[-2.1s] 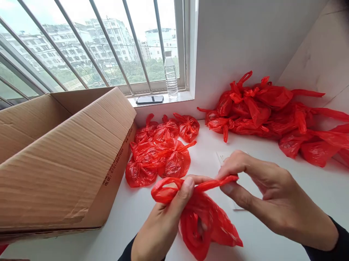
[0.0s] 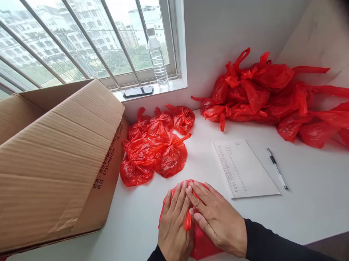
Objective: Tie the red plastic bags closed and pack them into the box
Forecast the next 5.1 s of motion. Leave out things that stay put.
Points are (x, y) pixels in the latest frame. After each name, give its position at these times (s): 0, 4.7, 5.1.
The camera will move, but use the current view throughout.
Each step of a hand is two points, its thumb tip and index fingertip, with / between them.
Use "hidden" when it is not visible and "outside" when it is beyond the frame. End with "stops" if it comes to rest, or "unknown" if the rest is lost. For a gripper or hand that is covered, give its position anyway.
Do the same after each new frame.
red plastic bag: (194, 217) (188, 144) (188, 144)
left hand: (190, 211)/(193, 189) (185, 171)/(187, 170) (194, 182)/(192, 167)
right hand: (196, 217)/(185, 190) (202, 161)/(201, 158) (206, 157)/(202, 159)

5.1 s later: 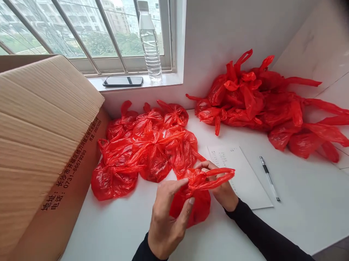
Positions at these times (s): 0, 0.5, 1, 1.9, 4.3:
red plastic bag: (192, 201) (194, 203) (190, 200) (187, 197) (192, 240)
left hand: (188, 201)/(187, 183) (185, 198)/(187, 180) (179, 193)/(177, 182) (154, 187)/(153, 179) outside
right hand: (202, 168)/(197, 170) (201, 182)/(201, 186) (214, 160)/(205, 154) (208, 180)/(203, 173) (220, 233)/(230, 243)

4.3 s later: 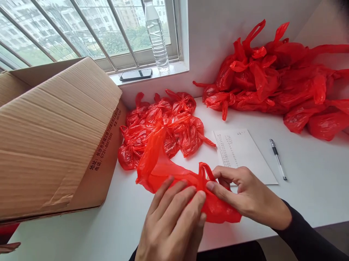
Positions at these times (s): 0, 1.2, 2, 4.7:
red plastic bag: (185, 187) (180, 194) (183, 187) (206, 238)
left hand: (192, 214)/(202, 198) (177, 185)/(177, 190) (177, 194)/(187, 199) (198, 212)/(211, 203)
right hand: (208, 185)/(217, 194) (201, 195)/(204, 197) (207, 188)/(209, 197) (226, 227)/(218, 220)

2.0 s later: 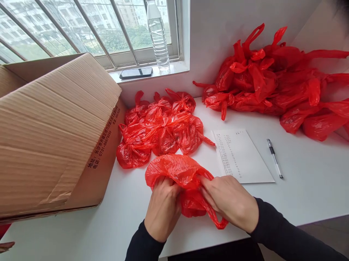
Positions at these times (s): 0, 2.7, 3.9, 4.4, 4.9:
red plastic bag: (183, 185) (210, 228) (191, 194) (186, 196) (187, 196)
left hand: (176, 192)/(186, 196) (203, 204)/(213, 197) (152, 200)/(159, 179) (195, 202)/(197, 177) (197, 202)/(198, 177)
right hand: (206, 185)/(208, 194) (230, 216)/(223, 210) (217, 171)/(218, 181) (200, 190)/(193, 172) (199, 189)/(194, 172)

